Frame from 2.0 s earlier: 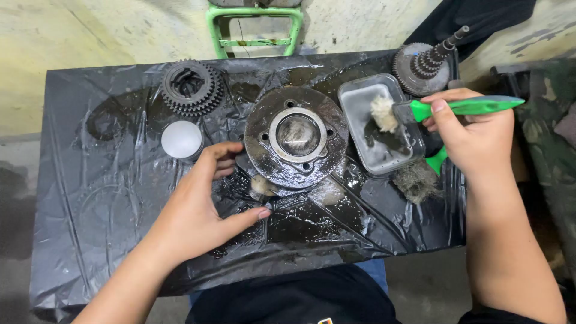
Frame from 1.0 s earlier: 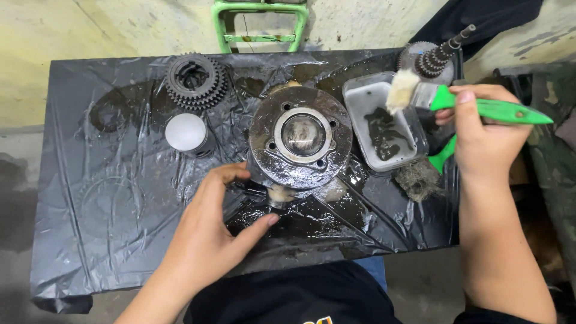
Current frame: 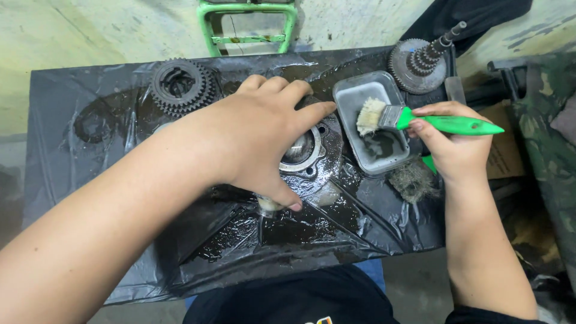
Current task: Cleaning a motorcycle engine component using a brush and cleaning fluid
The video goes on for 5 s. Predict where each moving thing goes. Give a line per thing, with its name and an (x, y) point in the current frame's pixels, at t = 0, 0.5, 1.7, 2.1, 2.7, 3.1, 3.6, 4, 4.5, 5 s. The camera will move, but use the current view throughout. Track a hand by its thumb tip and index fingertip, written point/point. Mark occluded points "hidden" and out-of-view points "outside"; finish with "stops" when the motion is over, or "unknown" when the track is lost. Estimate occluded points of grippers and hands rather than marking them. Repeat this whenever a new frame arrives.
round metal engine cylinder block: (295, 147) (280, 142) (273, 140) stops
green brush with cream bristles: (425, 121) (430, 120) (427, 121) (426, 120) (431, 123) (434, 121) (430, 121) (438, 126) (434, 123) (440, 128)
left hand: (293, 214)/(334, 103) (327, 184)/(300, 79) (257, 168)/(252, 84) (225, 85)/(238, 24) unknown
right hand: (413, 119)/(419, 112) (425, 110)/(425, 114) (427, 109)/(425, 115) (425, 107)/(419, 113) (431, 111)/(424, 114) (436, 109)/(426, 113) (431, 112)/(425, 114) (437, 110)/(431, 117) (435, 111)/(430, 118) (443, 111)/(433, 114)

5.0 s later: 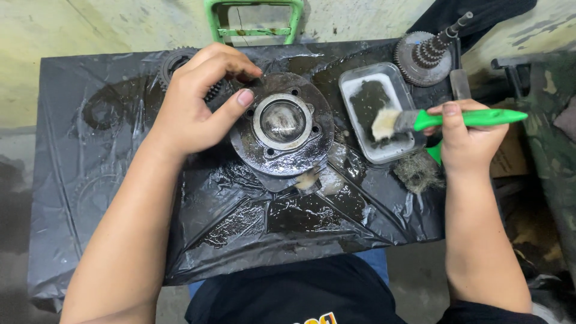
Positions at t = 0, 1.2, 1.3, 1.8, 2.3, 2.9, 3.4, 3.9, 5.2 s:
green brush with cream bristles: (445, 120) (447, 110) (447, 116) (425, 154) (397, 155) (378, 158) (367, 163) (370, 157) (367, 136)
left hand: (250, 90)/(256, 77) (254, 97)/(260, 67) (254, 99)/(261, 67) (255, 102)/(261, 66) (255, 99)/(260, 65) (237, 87)/(254, 59) (236, 88)/(255, 59) (238, 89)/(255, 60) (243, 91)/(256, 65)
right hand: (448, 103)/(437, 106) (456, 99)/(442, 104) (455, 100)/(441, 108) (427, 144)/(421, 142) (385, 171)/(381, 167) (366, 184)/(368, 175) (357, 185)/(357, 179) (356, 184)/(359, 174) (347, 178)/(356, 160)

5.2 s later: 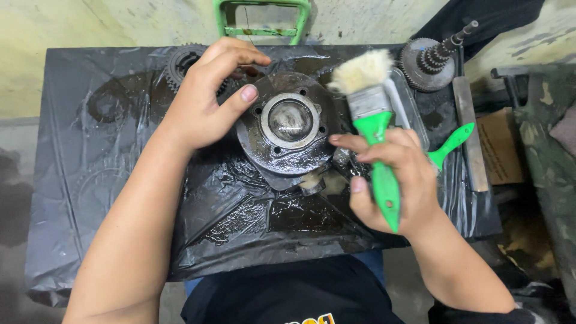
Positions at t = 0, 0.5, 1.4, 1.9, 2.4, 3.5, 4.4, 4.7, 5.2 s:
green brush with cream bristles: (376, 137) (391, 115) (378, 122) (383, 118) (325, 71) (389, 53) (413, 83) (431, 141) (396, 178)
left hand: (256, 87)/(268, 63) (263, 114)/(275, 66) (253, 116)/(286, 66) (239, 89)/(278, 62) (234, 102)/(272, 101) (252, 92)/(262, 98) (249, 68)/(248, 66) (240, 58)/(238, 52) (230, 44)/(237, 57)
right hand: (355, 177)/(364, 160) (372, 148)/(379, 132) (364, 147)/(370, 137) (365, 146)/(375, 133) (326, 109)/(323, 84) (385, 72)/(384, 60) (419, 99)/(402, 86) (454, 138)/(427, 139) (411, 172)/(387, 174)

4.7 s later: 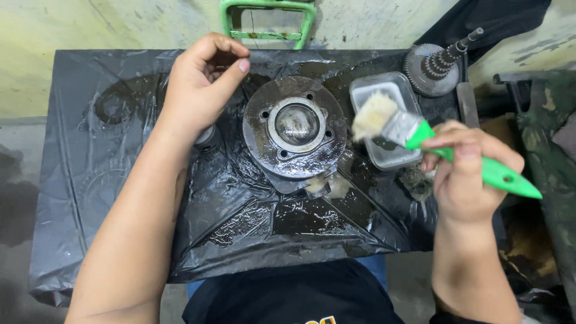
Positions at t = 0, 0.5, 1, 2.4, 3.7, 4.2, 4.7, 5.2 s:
green brush with cream bristles: (436, 146) (400, 182) (398, 183) (386, 194) (426, 166) (409, 175) (394, 216) (373, 237)
left hand: (246, 62)/(245, 57) (238, 49)/(244, 61) (237, 50)/(245, 63) (241, 52)/(249, 64) stops
right hand: (460, 144)/(432, 144) (417, 177)/(391, 178) (417, 175)/(384, 176) (381, 177)/(366, 175) (442, 145)/(406, 164) (411, 160)/(388, 164) (391, 210)/(371, 194) (367, 227)/(351, 212)

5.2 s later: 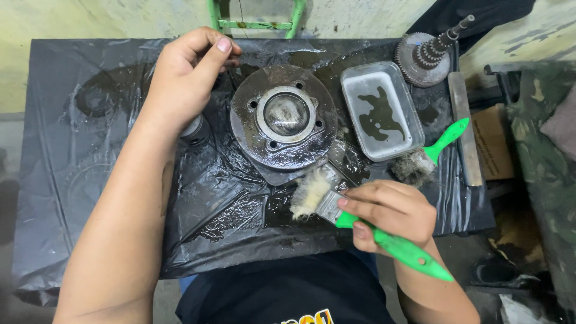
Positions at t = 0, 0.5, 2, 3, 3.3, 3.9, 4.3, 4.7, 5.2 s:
green brush with cream bristles: (364, 229) (367, 215) (446, 119) (414, 95) (406, 100) stops
green brush with dirty gray bristles: (434, 150) (434, 150) (434, 150) (434, 150) (434, 150) (453, 155) (465, 173) (497, 143) (436, 126)
right hand: (357, 219)/(341, 204) (355, 200)/(350, 207) (432, 103)/(428, 97) (450, 83)/(453, 81) (484, 108)/(478, 95) (469, 131)/(480, 120) (462, 160)/(462, 165) (470, 134)/(465, 138) (421, 112)/(428, 133)

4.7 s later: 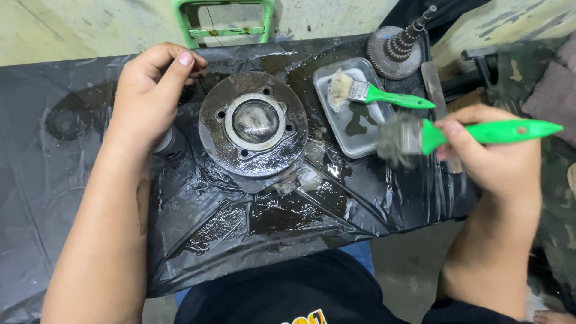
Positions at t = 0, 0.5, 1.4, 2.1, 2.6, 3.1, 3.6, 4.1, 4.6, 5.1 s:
green brush with dirty gray bristles: (455, 135) (407, 121) (413, 124) (392, 138) (374, 154) (427, 139) (362, 188) (350, 202) (365, 182) (367, 174)
right hand: (441, 124)/(438, 128) (395, 106)/(404, 125) (407, 108)/(411, 129) (388, 149)/(390, 136) (366, 174)/(367, 153) (442, 135)/(430, 133) (380, 189)/(362, 180) (368, 200)/(351, 189) (376, 177)/(358, 171) (380, 176)/(361, 171)

